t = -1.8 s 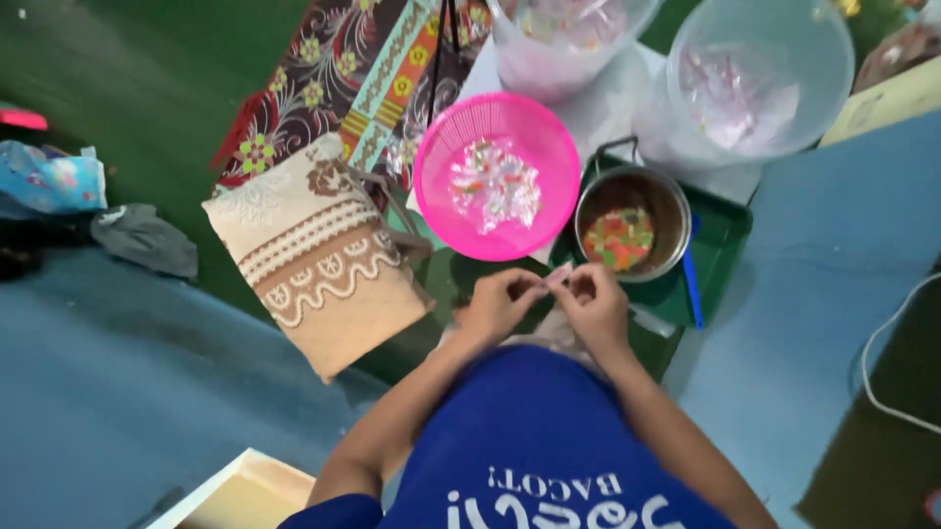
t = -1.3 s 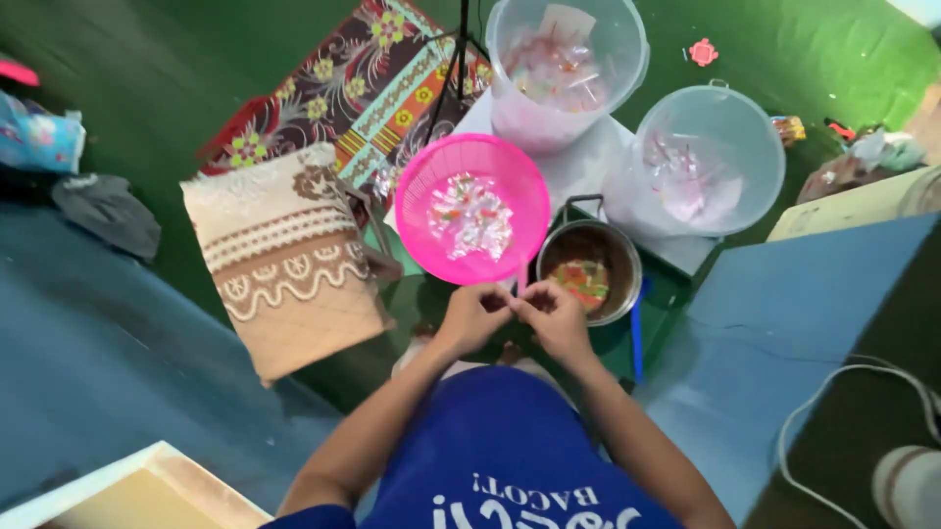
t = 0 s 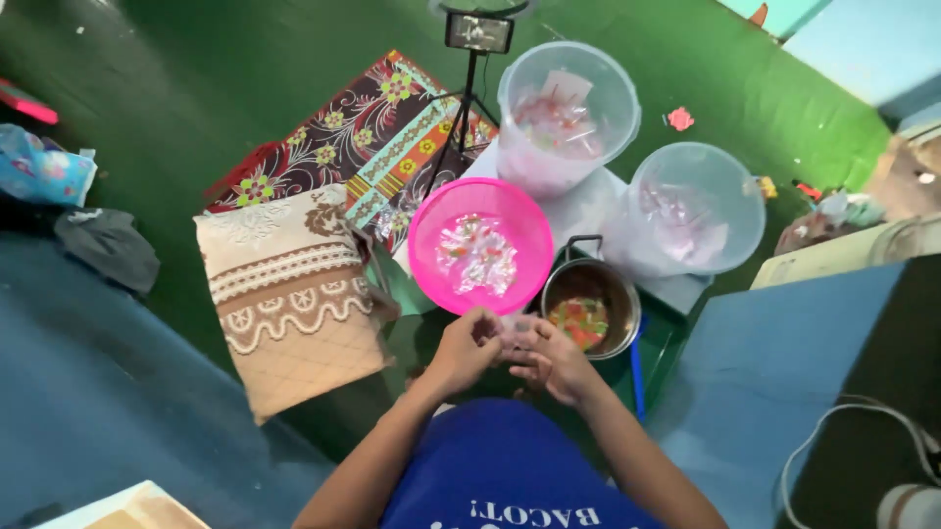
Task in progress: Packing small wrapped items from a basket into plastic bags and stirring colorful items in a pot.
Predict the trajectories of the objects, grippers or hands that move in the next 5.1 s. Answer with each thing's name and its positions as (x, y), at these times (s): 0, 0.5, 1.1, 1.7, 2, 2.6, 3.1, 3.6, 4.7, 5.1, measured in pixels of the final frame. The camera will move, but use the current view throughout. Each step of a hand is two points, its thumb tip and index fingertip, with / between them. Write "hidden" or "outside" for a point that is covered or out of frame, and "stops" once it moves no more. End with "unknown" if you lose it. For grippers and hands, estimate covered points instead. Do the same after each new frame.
small clear plastic bag: (515, 335) (690, 286) (671, 258) hidden hidden hidden hidden hidden hidden hidden
small clear plastic bag: hidden hidden hidden hidden hidden (479, 228) (488, 314) (506, 314) (515, 319) (568, 303)
left hand: (499, 340)/(497, 330) (571, 365)/(564, 355) (560, 404)/(555, 396) (491, 288)/(489, 284) (476, 255)/(473, 238) (490, 243)/(486, 245) (507, 349)/(493, 330) (501, 331)/(500, 327) (510, 326)/(503, 328) (508, 323)/(503, 323)
right hand: (531, 332)/(526, 317) (698, 291)/(695, 285) (708, 255)/(707, 246) (698, 314)/(694, 309) (643, 367)/(637, 362) (579, 354)/(575, 346) (505, 315)/(509, 304) (517, 334)/(519, 326) (534, 319)/(534, 299) (596, 295)/(595, 290)

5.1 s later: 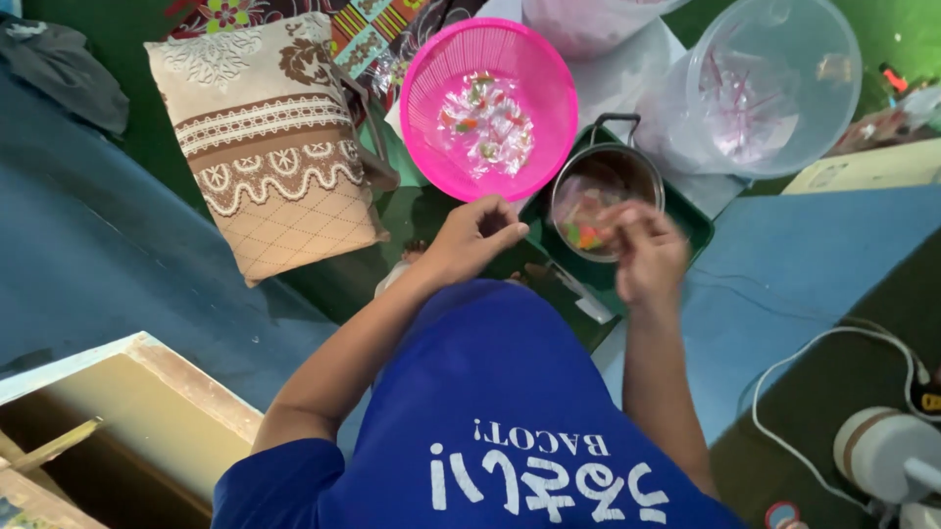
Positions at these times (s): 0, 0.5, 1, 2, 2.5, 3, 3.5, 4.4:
small clear plastic bag: (591, 215) (645, 192) hidden hidden hidden hidden hidden hidden
small clear plastic bag: hidden hidden hidden (552, 152) (578, 272) (557, 293) (540, 269) (532, 265)
left hand: (520, 232)/(514, 230) (506, 237)/(501, 237) (504, 191)/(500, 181) (557, 164)/(553, 167) (574, 289)/(566, 275) (550, 300)/(548, 295) (530, 286)/(529, 280) (524, 288)/(518, 285)
right hand: (626, 211)/(626, 204) (669, 190)/(671, 179) (790, 182)/(793, 164) (632, 286)/(627, 272) (588, 288)/(584, 281) (565, 304)/(565, 293) (535, 288)/(542, 282) (529, 280)/(528, 276)

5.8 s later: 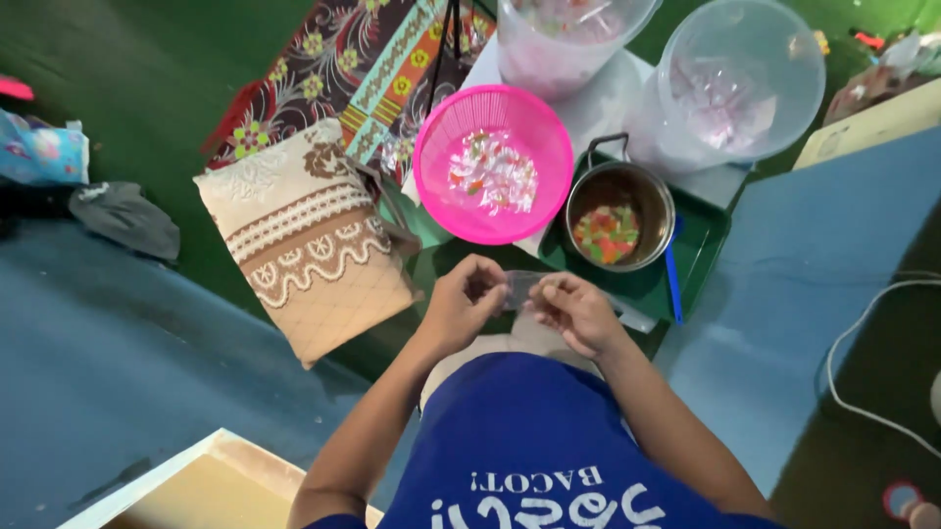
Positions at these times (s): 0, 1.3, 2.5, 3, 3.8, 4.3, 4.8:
small clear plastic bag: (522, 289) (753, 136) hidden hidden hidden hidden hidden
small clear plastic bag: hidden hidden hidden (478, 224) (503, 272) (486, 271) (502, 276)
left hand: (503, 287)/(502, 277) (451, 288)/(449, 283) (457, 188)/(457, 175) (491, 226)/(487, 226) (507, 295)/(500, 291) (500, 306)/(496, 303) (497, 284)/(488, 286)
right hand: (547, 282)/(543, 278) (771, 153)/(766, 144) (579, 343)/(578, 336) (527, 294)/(549, 243) (500, 295)/(508, 280) (501, 292)/(502, 286) (514, 286)/(518, 284)

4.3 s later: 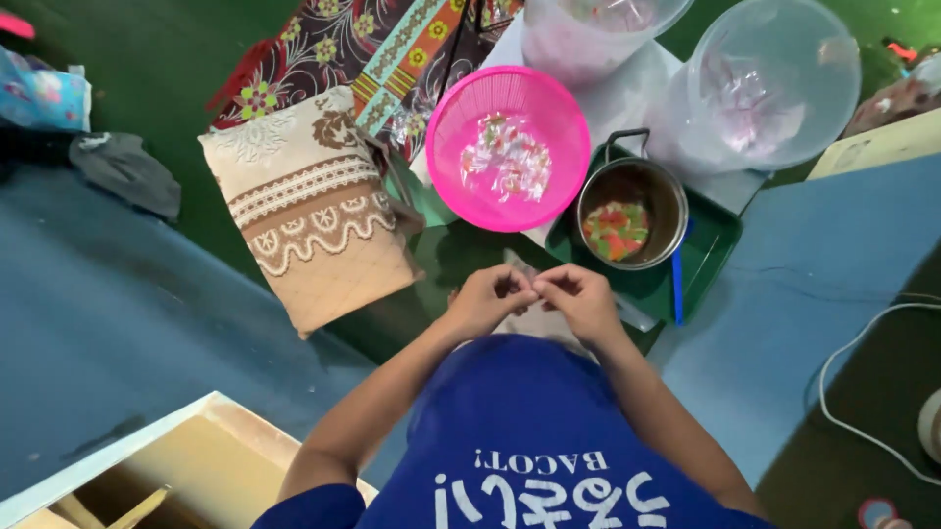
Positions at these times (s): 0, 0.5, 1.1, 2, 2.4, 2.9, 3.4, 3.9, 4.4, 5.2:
small clear plastic bag: (520, 269) (535, 274) (549, 258) (689, 186) hidden hidden hidden hidden hidden hidden
small clear plastic bag: hidden hidden hidden hidden hidden hidden hidden (478, 180) (481, 273) (523, 296)
left hand: (532, 305)/(528, 302) (530, 283)/(521, 283) (517, 272)/(513, 263) (459, 294)/(457, 290) (463, 278)/(463, 274) (451, 189)/(454, 180) (465, 167)/(466, 165) (488, 196)/(484, 196) (504, 308)/(494, 301) (505, 310)/(504, 303)
right hand: (534, 291)/(535, 285) (546, 286)/(551, 284) (583, 267)/(578, 263) (722, 180)/(723, 169) (821, 164)/(810, 163) (600, 279)/(599, 274) (556, 332)/(556, 315) (544, 281)/(540, 270) (491, 299)/(496, 295) (535, 305)/(547, 257)

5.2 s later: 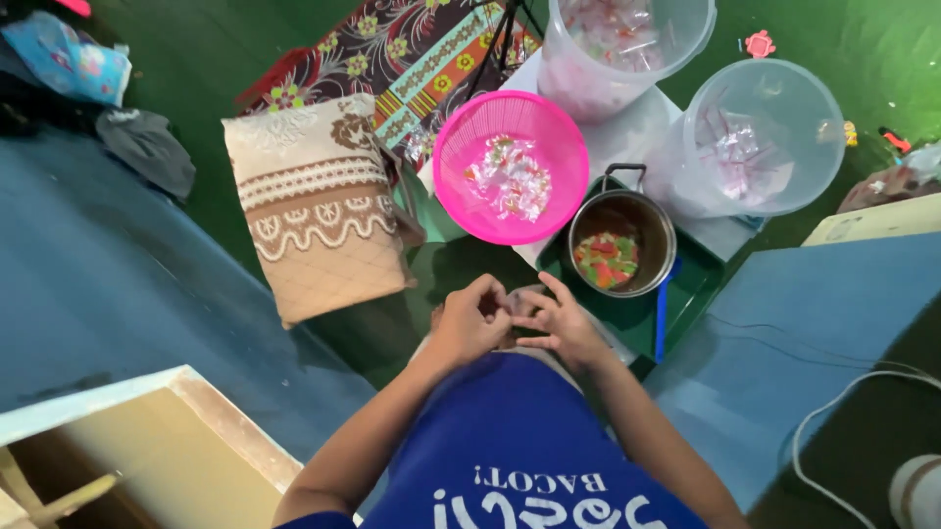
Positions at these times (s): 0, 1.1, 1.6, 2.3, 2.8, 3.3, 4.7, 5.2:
small clear plastic bag: (520, 304) (631, 224) hidden hidden hidden hidden hidden hidden
small clear plastic bag: hidden hidden hidden hidden hidden (504, 161) (526, 267) (521, 264)
left hand: (503, 314)/(503, 307) (428, 314)/(427, 314) (454, 281)/(452, 279) (480, 190)/(465, 184) (487, 181)/(470, 177) (495, 172)/(494, 163) (527, 273)/(520, 265) (507, 263)/(507, 264)
right hand: (531, 314)/(545, 273) (657, 223)/(652, 215) (766, 191)/(778, 180) (584, 377)/(586, 374) (576, 362)/(574, 352) (556, 289)/(556, 268) (542, 269)/(546, 258) (534, 280)/(549, 261)

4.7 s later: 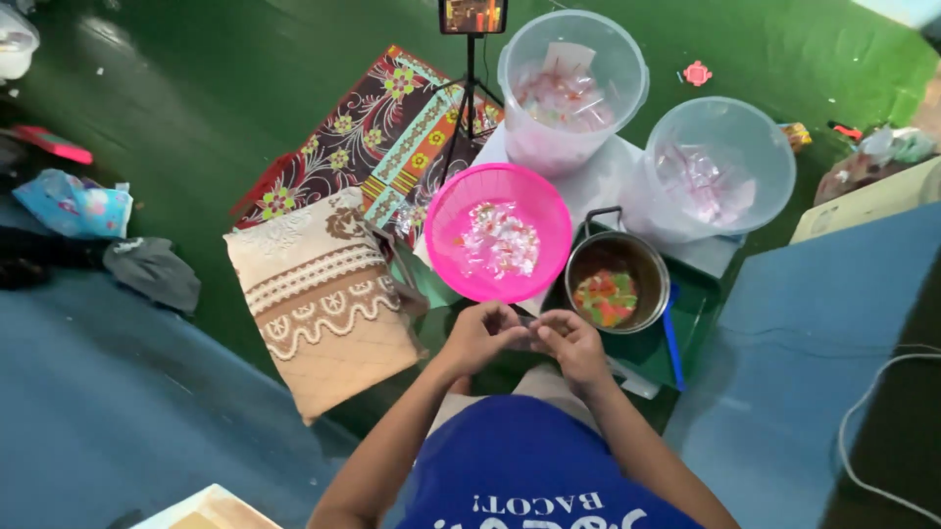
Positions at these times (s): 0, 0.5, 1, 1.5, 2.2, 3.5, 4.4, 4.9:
small clear plastic bag: (525, 326) (521, 322) (514, 325) (509, 338) (599, 293) hidden hidden hidden
small clear plastic bag: hidden hidden hidden hidden hidden hidden (492, 258) (504, 331)
left hand: (526, 334)/(518, 326) (506, 325)/(506, 324) (518, 353)/(518, 346) (502, 339)/(497, 341) (506, 340)/(503, 327) (484, 282)/(483, 278) (491, 277)/(492, 267) (518, 360)/(515, 354)
right hand: (542, 325)/(545, 313) (536, 336)/(549, 313) (514, 343)/(519, 332) (517, 340)/(518, 341) (637, 302)/(633, 298) (734, 244)/(720, 236) (571, 313)/(570, 304) (513, 352)/(516, 348)

